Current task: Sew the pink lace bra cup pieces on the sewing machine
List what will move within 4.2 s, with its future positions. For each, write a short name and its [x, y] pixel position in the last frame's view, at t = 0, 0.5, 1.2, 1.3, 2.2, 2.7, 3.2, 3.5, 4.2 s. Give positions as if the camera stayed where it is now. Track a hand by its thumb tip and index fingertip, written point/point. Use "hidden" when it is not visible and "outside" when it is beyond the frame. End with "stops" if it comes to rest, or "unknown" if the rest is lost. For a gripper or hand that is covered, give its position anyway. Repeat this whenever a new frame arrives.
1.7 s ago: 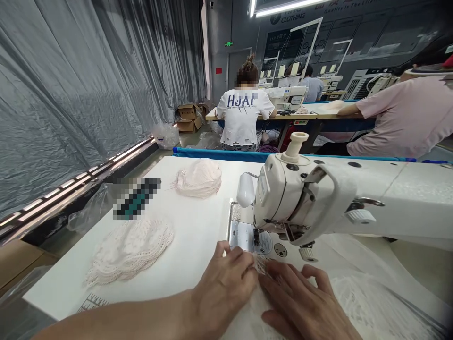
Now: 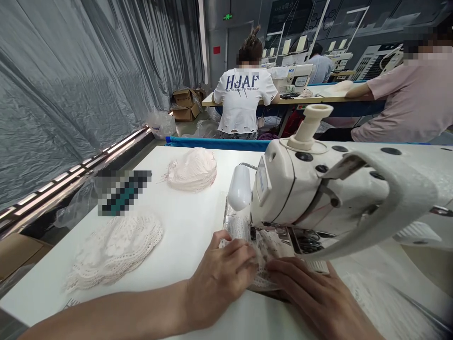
pale pink lace bra cup piece with sheer lining: [253, 249] [252, 248] [251, 249] [251, 249] [247, 234] [244, 230] [244, 229] [244, 227] [243, 284]
left hand: [251, 262]/[256, 269] [254, 269]/[258, 277] [260, 276]/[263, 278] [259, 277]/[265, 276] [259, 272]/[257, 254] [254, 264]/[254, 245] [256, 266]/[254, 255] [254, 262]/[250, 249] [250, 319]/[232, 302]
right hand: [295, 282]/[268, 277] [288, 284]/[266, 284] [287, 290]/[264, 287] [286, 291]/[264, 287] [264, 289]/[260, 248] [268, 280]/[261, 249] [269, 291]/[264, 254] [268, 276]/[263, 244] [269, 286]/[262, 262]

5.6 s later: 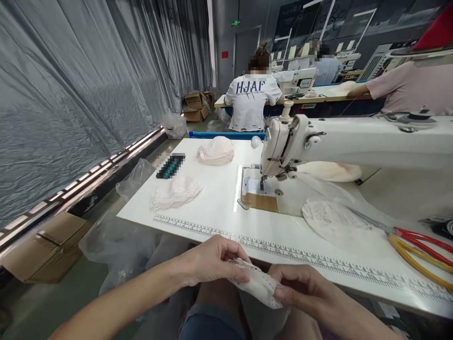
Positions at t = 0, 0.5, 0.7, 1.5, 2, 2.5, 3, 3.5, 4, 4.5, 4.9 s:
pale pink lace bra cup piece with sheer lining: [258, 284] [260, 313] [260, 313] [263, 316] [263, 312] [261, 317] [259, 313] [262, 306] [257, 307] [255, 300] [251, 289]
left hand: [255, 282]/[253, 272] [263, 284]/[256, 303] [263, 288]/[259, 303] [264, 303]/[262, 306] [260, 328]/[263, 305] [263, 308]/[260, 310] [264, 306]/[260, 306] [259, 310]/[255, 298] [256, 300]/[254, 297] [255, 282]/[252, 286] [250, 263]/[243, 270]
right hand: [271, 286]/[277, 304] [275, 304]/[288, 339] [274, 317]/outside [278, 325]/[283, 333] [274, 317]/[287, 335] [276, 317]/[279, 336] [270, 320]/[278, 330] [271, 313]/[284, 331] [266, 312]/[280, 330] [272, 302]/[278, 321] [277, 316]/[273, 312]

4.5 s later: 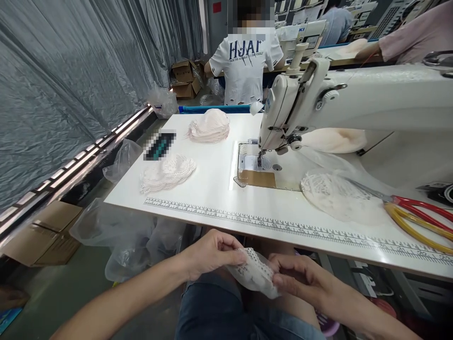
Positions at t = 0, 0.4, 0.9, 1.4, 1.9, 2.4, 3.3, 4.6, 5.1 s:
pale pink lace bra cup piece with sheer lining: [253, 274] [249, 264] [250, 272] [252, 274] [251, 268] [235, 239] [249, 175] [253, 156] [252, 157]
left hand: [253, 258]/[249, 260] [248, 240]/[241, 246] [252, 250]/[244, 250] [251, 256]/[247, 259] [252, 269]/[247, 259] [252, 207]/[246, 210] [256, 161]/[251, 162] [257, 167]/[258, 174] [256, 170]/[255, 177]
right hand: [271, 275]/[275, 290] [276, 288]/[272, 283] [279, 293]/[271, 287] [266, 282]/[270, 292] [260, 272]/[274, 286] unknown

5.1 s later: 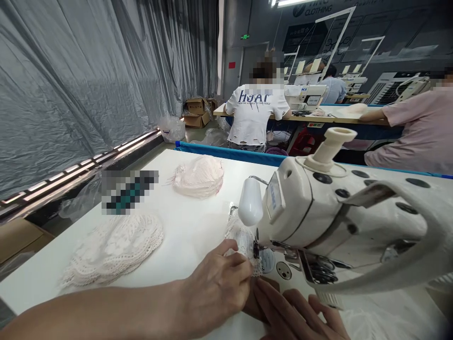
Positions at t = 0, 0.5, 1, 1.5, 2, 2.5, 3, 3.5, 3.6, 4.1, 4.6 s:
pale pink lace bra cup piece with sheer lining: [241, 244] [241, 237] [243, 264] [245, 254] [240, 255] [234, 254] stops
left hand: [245, 276]/[241, 289] [245, 251]/[243, 261] [262, 328]/[239, 296] [262, 306]/[245, 282] [250, 292]/[245, 297] [256, 297]/[242, 295] [261, 302]/[242, 299] [262, 309]/[241, 301] [262, 308]/[242, 300] [266, 323]/[247, 300] [268, 320]/[258, 281]

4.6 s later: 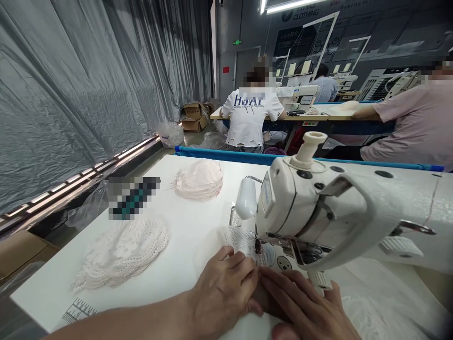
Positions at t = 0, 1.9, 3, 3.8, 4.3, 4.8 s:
pale pink lace bra cup piece with sheer lining: [236, 247] [228, 280] hidden hidden hidden hidden
left hand: [270, 310]/[260, 275] [238, 252]/[222, 258] unknown
right hand: [266, 323]/[262, 277] [275, 317]/[268, 268] unknown

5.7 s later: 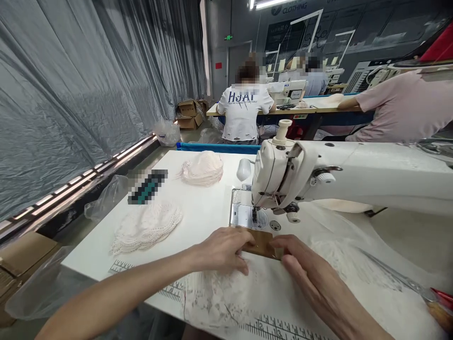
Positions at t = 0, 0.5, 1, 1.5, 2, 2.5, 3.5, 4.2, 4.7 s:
pale pink lace bra cup piece with sheer lining: [223, 293] [221, 290] [222, 274] [228, 241] [234, 232] [222, 229] [222, 232] [222, 231] [223, 226]
left hand: [253, 276]/[254, 248] [249, 267]/[251, 247] [248, 250]/[239, 245] [248, 231]/[239, 221] [238, 206]/[240, 213] [252, 241]/[252, 243] [255, 247]/[248, 248] [249, 244]/[248, 244] [251, 238]/[251, 234]
right hand: [274, 255]/[267, 253] [253, 266]/[261, 276] [263, 256]/[258, 254] [273, 259]/[256, 247] [271, 259]/[255, 245] [278, 237]/[261, 228] [268, 234]/[250, 218] [275, 235]/[254, 221] [276, 252]/[259, 247]

